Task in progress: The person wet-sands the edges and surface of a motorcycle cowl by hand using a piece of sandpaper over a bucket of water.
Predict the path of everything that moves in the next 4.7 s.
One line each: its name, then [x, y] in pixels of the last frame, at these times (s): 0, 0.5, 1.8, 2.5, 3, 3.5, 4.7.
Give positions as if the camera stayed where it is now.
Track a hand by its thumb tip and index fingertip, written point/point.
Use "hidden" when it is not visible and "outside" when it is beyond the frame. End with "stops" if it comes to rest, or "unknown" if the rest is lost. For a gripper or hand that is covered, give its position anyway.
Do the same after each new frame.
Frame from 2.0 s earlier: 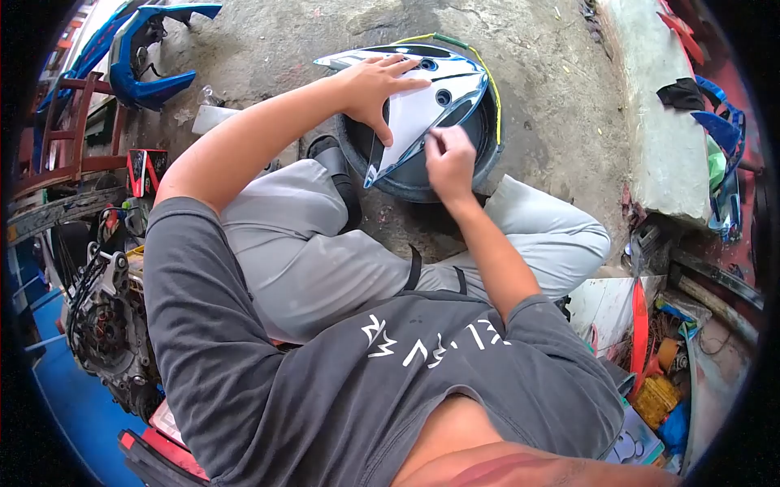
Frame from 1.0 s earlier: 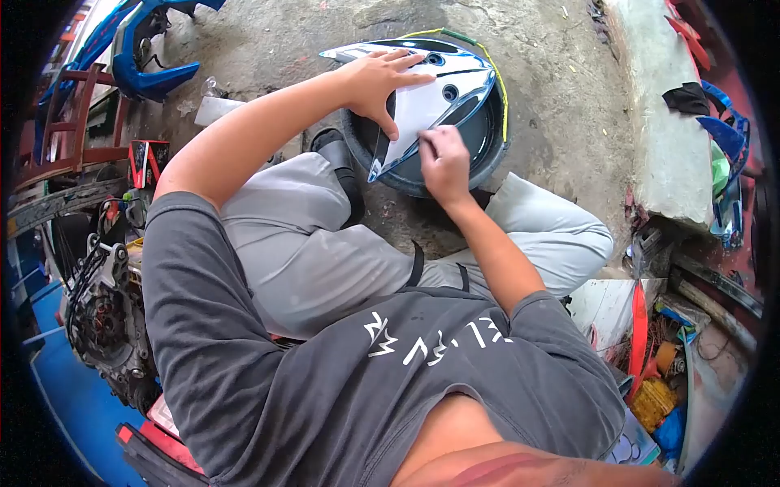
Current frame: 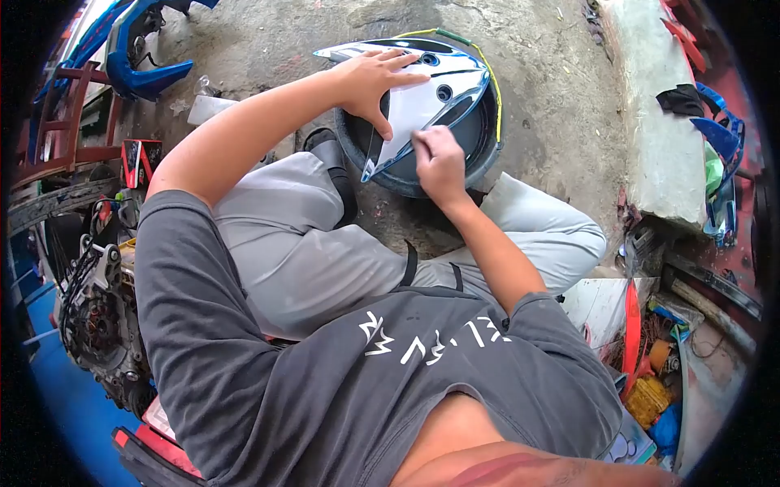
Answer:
small piece of sandpaper: [414, 135] [428, 128] [435, 123] [427, 130] [415, 148] [414, 143] [443, 117]
right hand: [424, 133]/[425, 129] [430, 131]/[430, 127] [436, 126]/[438, 122] [427, 132]/[428, 129] [414, 154]/[415, 149] [421, 142]/[422, 138] [446, 118]/[447, 116]

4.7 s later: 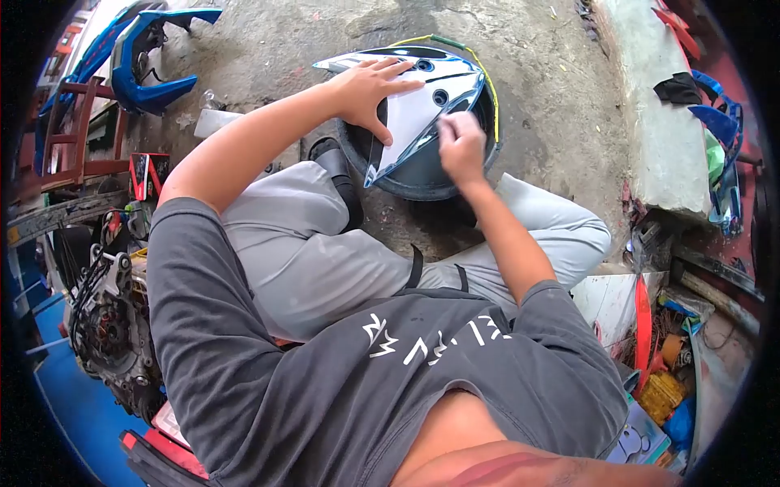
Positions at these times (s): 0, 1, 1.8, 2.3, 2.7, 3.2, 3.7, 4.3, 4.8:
small piece of sandpaper: [440, 121] [434, 126] [421, 140] [452, 114] [450, 113] [456, 111] [438, 124] [441, 118] [447, 113]
right hand: [443, 121]/[445, 119] [436, 128]/[437, 125] [422, 142]/[424, 138] [453, 117]/[455, 113] [452, 117]/[453, 114] [456, 113]/[457, 110] [437, 125]/[438, 124] [436, 128]/[447, 106] [442, 122]/[451, 99]

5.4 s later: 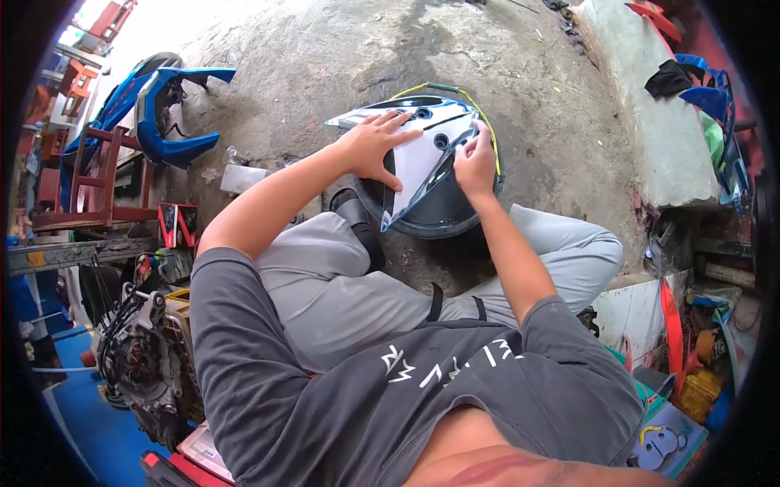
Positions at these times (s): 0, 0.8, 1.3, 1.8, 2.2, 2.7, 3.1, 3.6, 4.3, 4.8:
small piece of sandpaper: [468, 136] [453, 148] [474, 127] [455, 144] [434, 165] [447, 151] [465, 127] [461, 140] [473, 136] [484, 113]
right hand: [458, 149]/[468, 125] [452, 154]/[454, 134] [469, 135]/[474, 120] [455, 151]/[455, 136] [440, 168]/[435, 153] [449, 155]/[446, 143] [462, 137]/[458, 122] [464, 141]/[458, 128] [478, 143]/[471, 128] [493, 116]/[485, 114]

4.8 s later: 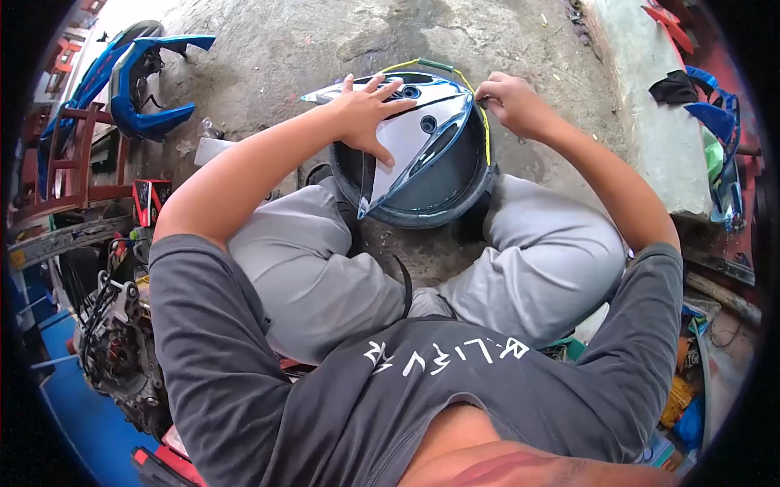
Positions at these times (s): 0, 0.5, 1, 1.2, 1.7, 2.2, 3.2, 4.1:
small piece of sandpaper: [479, 99] [458, 119] [450, 120] [441, 131] [454, 120] [444, 128] [457, 115] [449, 128]
left hand: [382, 166]/[415, 102] [391, 156]/[416, 101] [392, 152]/[415, 100] [393, 150]/[415, 101] [395, 139]/[414, 100] stops
right hand: [489, 103]/[479, 100] [459, 126]/[455, 119] [453, 121]/[451, 117] [446, 134]/[442, 132] [456, 121]/[454, 117] [449, 130]/[448, 125] [458, 118]/[458, 114] [451, 132]/[455, 131]

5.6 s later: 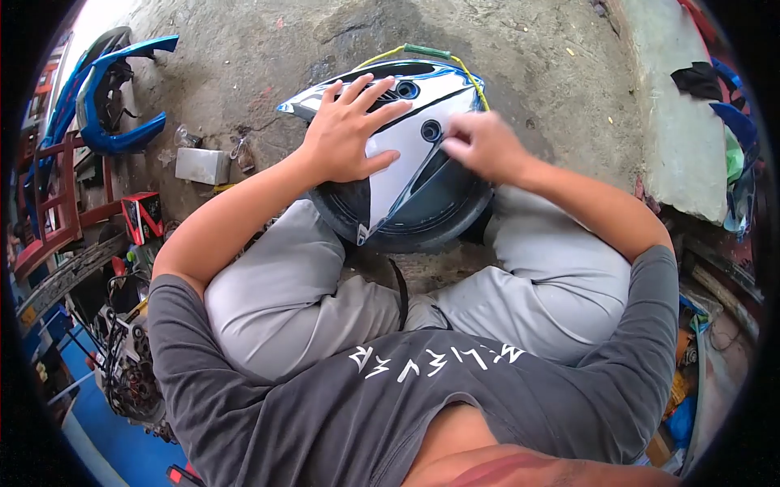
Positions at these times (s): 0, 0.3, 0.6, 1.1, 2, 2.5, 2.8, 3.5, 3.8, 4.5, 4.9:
small piece of sandpaper: [444, 139] [457, 122] [435, 145] [450, 140] [451, 149] [442, 146] [430, 164] [453, 143] [439, 163] [451, 146] [459, 138]
right hand: [450, 145]/[454, 142] [456, 131]/[458, 126] [438, 151]/[441, 146] [453, 145]/[458, 142] [454, 147]/[456, 142] [444, 150]/[446, 144] [435, 169]/[439, 162] [459, 153]/[456, 135] [449, 171]/[445, 160] [454, 147]/[464, 148] [458, 143]/[470, 149]

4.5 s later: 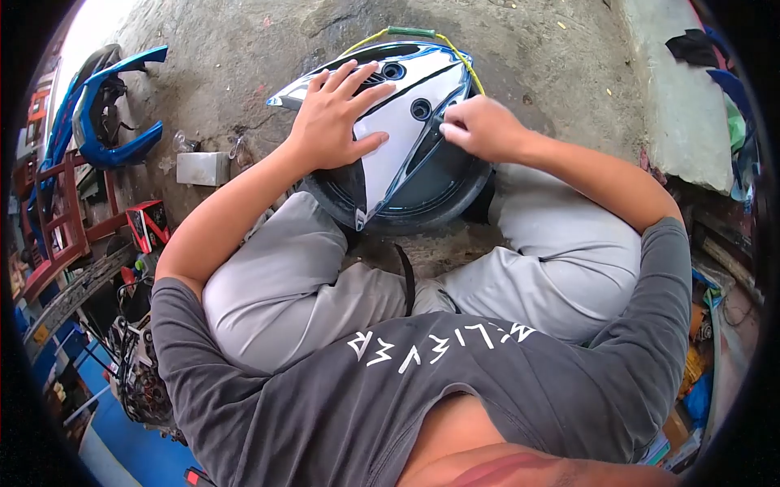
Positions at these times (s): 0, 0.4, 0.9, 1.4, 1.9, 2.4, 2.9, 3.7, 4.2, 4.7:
small piece of sandpaper: [442, 123] [451, 115] [452, 110] [449, 118] [446, 123] [460, 106] [448, 131] [436, 129] [439, 125] [453, 110]
right hand: [446, 123]/[457, 124] [449, 120]/[464, 125] [453, 115]/[468, 121] [449, 124]/[464, 126] [448, 130]/[463, 132] [458, 114]/[471, 118] [451, 141]/[463, 140] [444, 136]/[439, 124] [448, 134]/[442, 123] [461, 122]/[454, 109]

